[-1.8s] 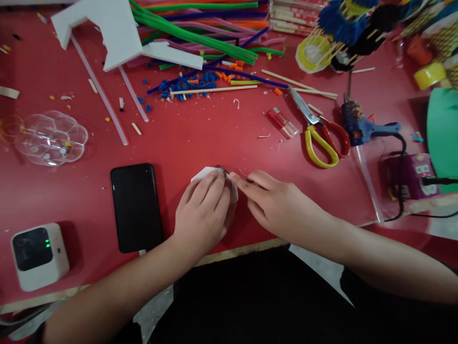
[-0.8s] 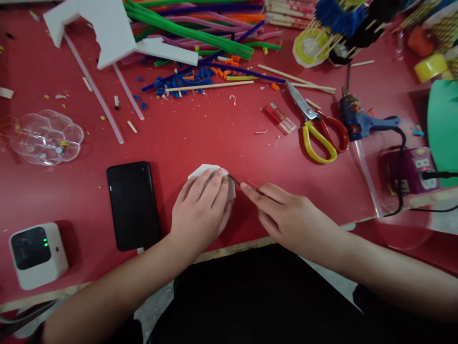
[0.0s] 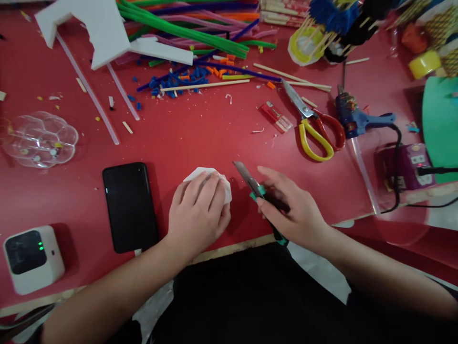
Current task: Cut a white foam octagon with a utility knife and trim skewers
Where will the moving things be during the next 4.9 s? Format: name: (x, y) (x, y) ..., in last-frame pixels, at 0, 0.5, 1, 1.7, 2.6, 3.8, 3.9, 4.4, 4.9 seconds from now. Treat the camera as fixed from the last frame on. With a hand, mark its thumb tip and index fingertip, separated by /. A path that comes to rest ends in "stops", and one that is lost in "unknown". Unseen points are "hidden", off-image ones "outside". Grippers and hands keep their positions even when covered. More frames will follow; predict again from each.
white foam octagon: (208, 190) (206, 192) (206, 191) (197, 185) (210, 191) stops
green and black utility knife: (263, 199) (255, 145) (247, 169) (250, 166) (252, 189) (254, 199) stops
left hand: (224, 203)/(225, 182) (224, 205)/(220, 192) (225, 204)/(221, 188) (217, 202)/(217, 184) (217, 206)/(222, 187) (222, 204)/(224, 182) stops
right hand: (259, 200)/(249, 179) (241, 134)/(245, 137) (234, 155)/(237, 157) (235, 144)/(237, 148) (249, 188)/(223, 170) (251, 200)/(224, 180) stops

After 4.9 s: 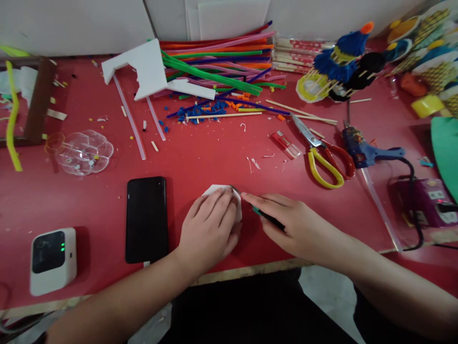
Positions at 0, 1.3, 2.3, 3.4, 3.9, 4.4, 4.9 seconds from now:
green and black utility knife: (266, 217) (263, 211) (264, 209) (274, 222) (295, 224) (275, 184) (264, 198)
left hand: (234, 222)/(237, 201) (237, 219)/(237, 201) (236, 219)/(237, 199) (236, 220)/(238, 198) (223, 232)/(236, 207) (231, 235)/(235, 208) (231, 216)/(238, 199)
right hand: (264, 217)/(237, 196) (261, 219)/(235, 198) (269, 226)/(240, 205) (281, 241)/(243, 215) (277, 216)/(271, 203) (261, 175)/(261, 167) (261, 199)/(247, 182)

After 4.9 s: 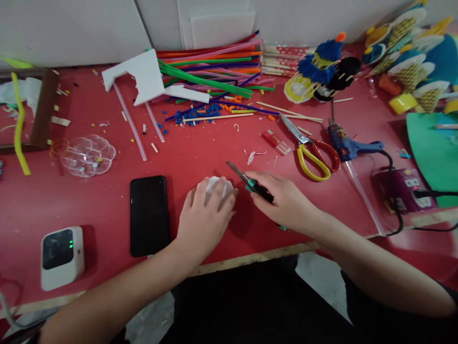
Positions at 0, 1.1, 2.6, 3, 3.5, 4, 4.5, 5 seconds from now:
green and black utility knife: (258, 191) (257, 206) (255, 199) (255, 199) (253, 199) (254, 200) (258, 201) (264, 207)
right hand: (255, 192)/(241, 177) (254, 206)/(235, 188) (254, 207)/(229, 193) (254, 210)/(229, 198) (254, 212)/(228, 205) (253, 210)/(229, 203) (257, 212)/(233, 202) (263, 220)/(236, 203)

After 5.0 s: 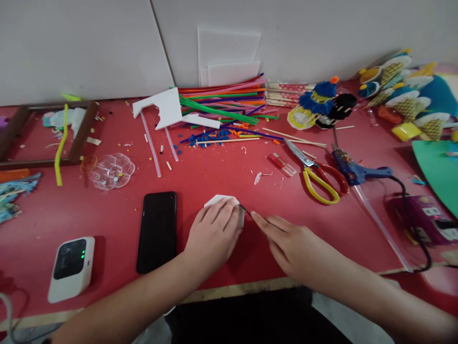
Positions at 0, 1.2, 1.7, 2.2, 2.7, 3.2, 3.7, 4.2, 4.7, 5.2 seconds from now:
white foam octagon: (223, 214) (234, 226) (232, 224) (232, 222) (232, 223) (226, 221) stops
green and black utility knife: (273, 227) (298, 222) (263, 180) (311, 203) (271, 188) (271, 157) (247, 142) (265, 200) (264, 228) (264, 231)
left hand: (239, 227)/(240, 208) (254, 254)/(232, 206) (256, 267)/(250, 260) (255, 263)/(254, 233) (255, 261)/(253, 231) (254, 255)/(247, 226) (246, 245)/(246, 223) (247, 243)/(242, 218) (237, 236)/(242, 216) (235, 235)/(240, 212)
right hand: (273, 242)/(244, 221) (281, 217)/(277, 210) (249, 179)/(249, 173) (293, 189)/(291, 177) (260, 179)/(260, 168) (257, 160)/(253, 150) (235, 146)/(234, 135) (261, 206)/(253, 193) (264, 230)/(244, 210) (263, 232)/(241, 213)

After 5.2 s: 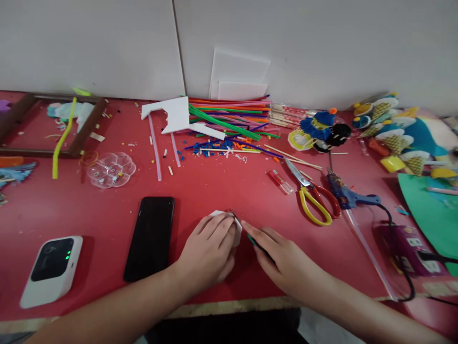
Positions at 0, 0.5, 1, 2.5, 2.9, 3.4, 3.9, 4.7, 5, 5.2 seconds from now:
white foam octagon: (223, 230) (223, 230) (223, 230) (223, 230) (223, 231) (223, 230) (222, 230) (238, 235) stops
green and black utility knife: (259, 247) (261, 246) (262, 243) (263, 243) (263, 247) (268, 251) (274, 261) (273, 216) (264, 207) (271, 202)
left hand: (230, 248)/(237, 225) (230, 248)/(238, 225) (231, 245)/(239, 224) (232, 245)/(239, 224) (232, 246)/(239, 225) (235, 245)/(239, 223) (235, 245)/(241, 225) (215, 213)/(220, 201) (239, 196)/(237, 184) (235, 176)/(236, 174)
right hand: (258, 248)/(238, 226) (261, 249)/(240, 227) (260, 251)/(238, 227) (267, 262)/(245, 249) (267, 263)/(241, 242) (268, 268)/(242, 240) (275, 277)/(249, 243) (266, 225)/(261, 220) (256, 219)/(251, 213) (261, 211)/(255, 204)

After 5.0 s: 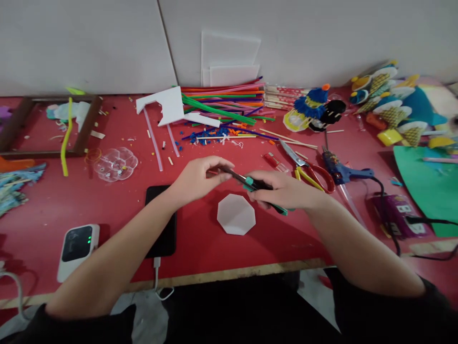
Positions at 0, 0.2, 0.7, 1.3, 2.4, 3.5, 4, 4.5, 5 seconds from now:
white foam octagon: (236, 214) (236, 214) (236, 214) (227, 176) (241, 173) (245, 167) (242, 167) (242, 165) (231, 173)
green and black utility knife: (258, 186) (264, 182) (280, 168) (291, 159) (281, 168) (288, 163) (285, 165) (285, 165) (270, 175)
left hand: (234, 177)/(232, 168) (229, 160)/(231, 159) (239, 205)/(246, 179) (226, 173)/(216, 170) (237, 190)/(222, 152) (239, 195)/(221, 158) (236, 191)/(220, 155) (240, 197)/(219, 150) (233, 187)/(216, 151)
right hand: (251, 198)/(246, 193) (255, 191)/(250, 185) (271, 170)/(265, 160) (282, 160)/(282, 151) (262, 167)/(272, 158) (267, 167)/(280, 159) (264, 168)/(276, 159) (264, 169)/(277, 159) (253, 181)/(261, 169)

